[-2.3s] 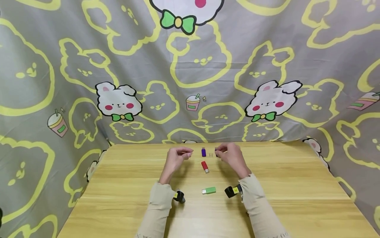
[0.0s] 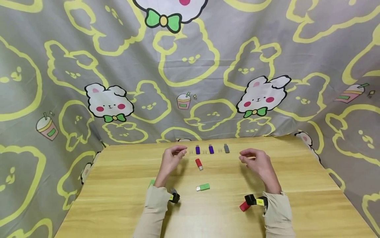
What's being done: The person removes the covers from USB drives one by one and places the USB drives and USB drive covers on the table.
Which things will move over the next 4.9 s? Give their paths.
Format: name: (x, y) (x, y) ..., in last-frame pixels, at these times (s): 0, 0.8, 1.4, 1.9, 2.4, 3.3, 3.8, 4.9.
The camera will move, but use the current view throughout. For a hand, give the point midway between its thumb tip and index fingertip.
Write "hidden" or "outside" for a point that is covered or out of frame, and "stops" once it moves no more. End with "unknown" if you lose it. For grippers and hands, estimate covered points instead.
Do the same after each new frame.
red USB drive: (244, 206) (244, 206) (243, 206) (241, 200) (225, 171) (207, 153) (201, 157) (200, 159)
clear USB cap: hidden (250, 201) hidden hidden (230, 178) (204, 159) (197, 158) (196, 159)
left hand: (186, 150) (184, 153) (183, 153) (183, 154) (188, 156) (195, 158) stops
right hand: (241, 157) (236, 183) (245, 209) (241, 204) (223, 171) (206, 151) (203, 158) (200, 161)

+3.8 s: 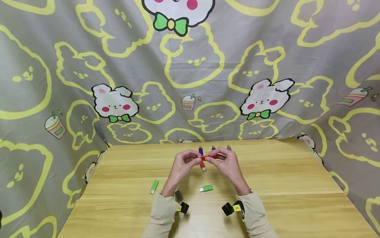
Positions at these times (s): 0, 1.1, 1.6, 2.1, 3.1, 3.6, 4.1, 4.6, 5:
red USB drive: (205, 158) (205, 160) (205, 160) (205, 161) (213, 160) (208, 157) (192, 149) (186, 153) (186, 153)
clear USB cap: (201, 159) (200, 160) (200, 160) (200, 161) (192, 156) (178, 153) (172, 153) stops
left hand: (202, 159) (201, 160) (202, 160) (202, 160) (193, 155) (179, 154) (172, 153) stops
right hand: (207, 158) (204, 162) (204, 162) (206, 162) (212, 162) (207, 158) (192, 147) (187, 150) (186, 151)

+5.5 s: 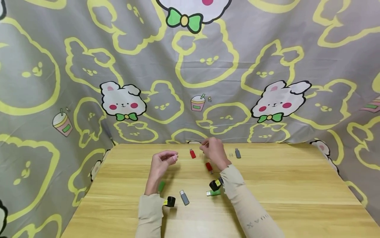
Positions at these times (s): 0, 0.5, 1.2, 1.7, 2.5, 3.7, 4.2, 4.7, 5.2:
clear USB cap: (177, 156) (181, 152) (186, 156) stops
green USB drive: (214, 192) (214, 192) (214, 192) (214, 192) (214, 192) (217, 178) (215, 169) stops
clear USB cap: (208, 194) (208, 194) (208, 194) (208, 194) (208, 194) (213, 178) (212, 170) stops
left hand: (177, 156) (181, 153) (187, 155) (184, 150) (187, 158) (196, 162) (207, 165) (213, 169) (213, 168)
right hand: (201, 148) (226, 158) (234, 164) (232, 165) (216, 185) (217, 180) (215, 171) stops

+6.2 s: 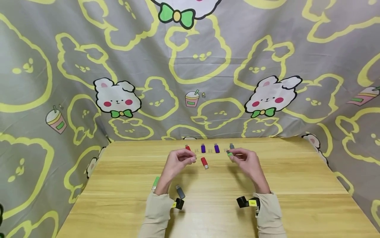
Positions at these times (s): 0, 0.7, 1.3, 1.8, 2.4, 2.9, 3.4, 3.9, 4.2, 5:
green USB drive: (230, 155) (236, 162) stops
clear USB cap: (195, 157) (201, 162) (215, 164) (231, 162) stops
left hand: (196, 159) (203, 164) (216, 165) (231, 162) (234, 163) (220, 155) (195, 150) (188, 151) stops
right hand: (231, 155) (239, 161) (242, 162) (251, 157) (252, 158) (250, 157) (240, 155) (219, 159) (206, 161) (203, 165)

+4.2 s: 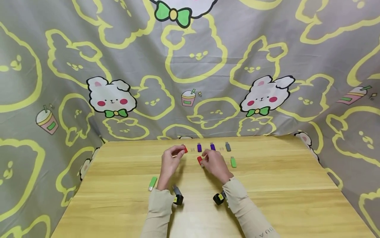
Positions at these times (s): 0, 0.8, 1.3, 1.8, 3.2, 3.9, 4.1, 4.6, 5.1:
red USB drive: (200, 160) (200, 162) (213, 151) (213, 153) (206, 158) (205, 158) (204, 159) (203, 161) (211, 158)
clear USB cap: hidden hidden (212, 160) (208, 157) (202, 157) (201, 158) (200, 159) (199, 160) (191, 154)
left hand: (184, 151) (184, 151) (190, 152) (200, 156) (204, 157) (202, 158) (201, 158) (200, 159) (190, 155)
right hand: (202, 160) (200, 164) (211, 153) (214, 151) (206, 160) (206, 160) (205, 161) (204, 162) (212, 160)

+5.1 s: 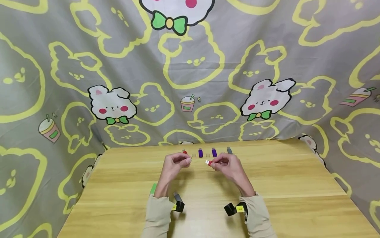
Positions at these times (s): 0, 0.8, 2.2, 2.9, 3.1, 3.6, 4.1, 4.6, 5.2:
red USB drive: (211, 163) (219, 166) (219, 169) stops
clear USB cap: (191, 159) (196, 162) (213, 168) stops
left hand: (190, 160) (196, 163) (213, 168) (213, 167) (209, 164) (185, 156) (172, 153) (162, 153) (161, 155)
right hand: (212, 165) (219, 164) (237, 156) (245, 156) (243, 156) (235, 156) (208, 165) (181, 188) (178, 198)

